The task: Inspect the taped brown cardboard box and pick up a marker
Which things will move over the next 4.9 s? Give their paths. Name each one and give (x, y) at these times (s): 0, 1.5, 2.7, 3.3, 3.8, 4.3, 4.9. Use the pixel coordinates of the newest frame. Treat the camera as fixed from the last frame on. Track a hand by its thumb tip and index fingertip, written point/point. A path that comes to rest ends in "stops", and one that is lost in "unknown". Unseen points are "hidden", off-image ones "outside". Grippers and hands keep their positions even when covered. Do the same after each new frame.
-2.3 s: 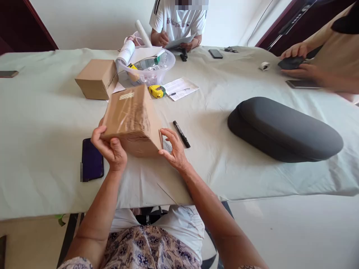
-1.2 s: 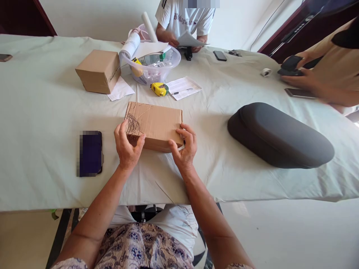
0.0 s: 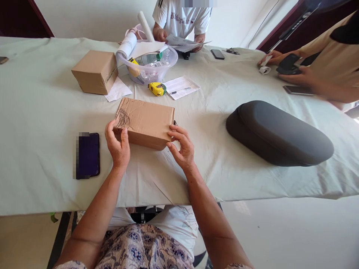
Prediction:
taped brown cardboard box: (144, 123) (153, 123) (152, 117) (161, 129) (160, 125) (142, 116) (152, 117)
left hand: (124, 129)/(115, 120) (152, 145)/(144, 127) (139, 143)/(136, 136) (161, 154)/(131, 136) (144, 148)/(131, 133) (134, 144)/(126, 127) (143, 145)/(147, 133)
right hand: (167, 143)/(167, 135) (184, 130)/(180, 133) (167, 140)/(170, 142) (161, 151)/(184, 138) (184, 147)/(182, 138) (159, 141)/(167, 128) (173, 140)/(184, 122)

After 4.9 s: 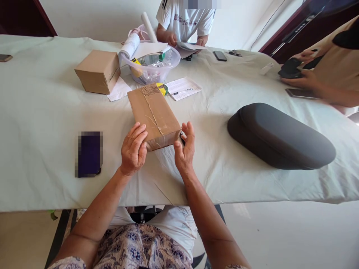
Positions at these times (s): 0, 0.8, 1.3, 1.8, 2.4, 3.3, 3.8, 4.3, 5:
left hand: (145, 145)/(149, 133) (155, 149)/(159, 141) (145, 142)/(146, 129) (138, 143)/(138, 131) (154, 143)/(139, 131) (139, 138)/(136, 131) (130, 135)/(130, 130) (142, 139)/(127, 123) (147, 140)/(132, 123)
right hand: (175, 140)/(185, 123) (175, 141)/(187, 134) (176, 136)/(176, 135) (163, 144)/(164, 144) (160, 143)/(173, 141) (170, 143)/(172, 141) (159, 148)/(163, 148) (149, 153)/(148, 154) (159, 153)/(158, 154)

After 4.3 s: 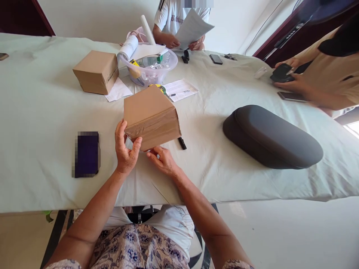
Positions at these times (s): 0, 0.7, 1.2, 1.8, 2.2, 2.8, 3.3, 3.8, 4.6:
taped brown cardboard box: (151, 118) (151, 118) (157, 126) (149, 125) (145, 123) (149, 127) (152, 130) (154, 138) (156, 140)
left hand: (140, 139)/(125, 123) (145, 140)/(130, 123) (153, 147)/(138, 136) (141, 139)/(127, 131) (126, 134)/(119, 128) (112, 127)/(118, 128) (117, 126)/(120, 127) unknown
right hand: (146, 153)/(146, 154) (156, 152)/(156, 154) (157, 145)/(179, 127) (174, 138)/(174, 129) (166, 142)/(168, 128) (166, 146)/(177, 128) (179, 136)/(184, 127) (181, 132)/(182, 128) (180, 132)/(181, 127)

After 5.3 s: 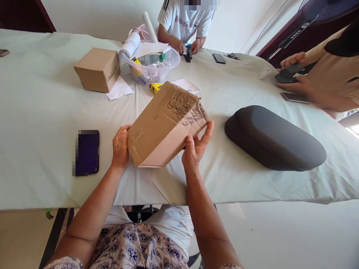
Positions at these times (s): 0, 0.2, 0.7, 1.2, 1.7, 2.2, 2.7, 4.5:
black marker: (176, 124) (176, 124) (176, 124) (176, 124) (176, 124) (176, 124) (185, 141) (191, 188)
left hand: (124, 129)/(133, 129) (133, 133)/(135, 128) (129, 146)/(123, 113) (141, 142)/(122, 107) (144, 144)/(124, 110) (150, 147)/(125, 113) (151, 149)/(130, 115) unknown
right hand: (187, 136)/(211, 120) (182, 142)/(206, 120) (169, 148)/(177, 130) (166, 150)/(175, 132) (168, 147)/(175, 131) (188, 137)/(179, 130) (178, 138)/(177, 139) (188, 179)/(192, 168)

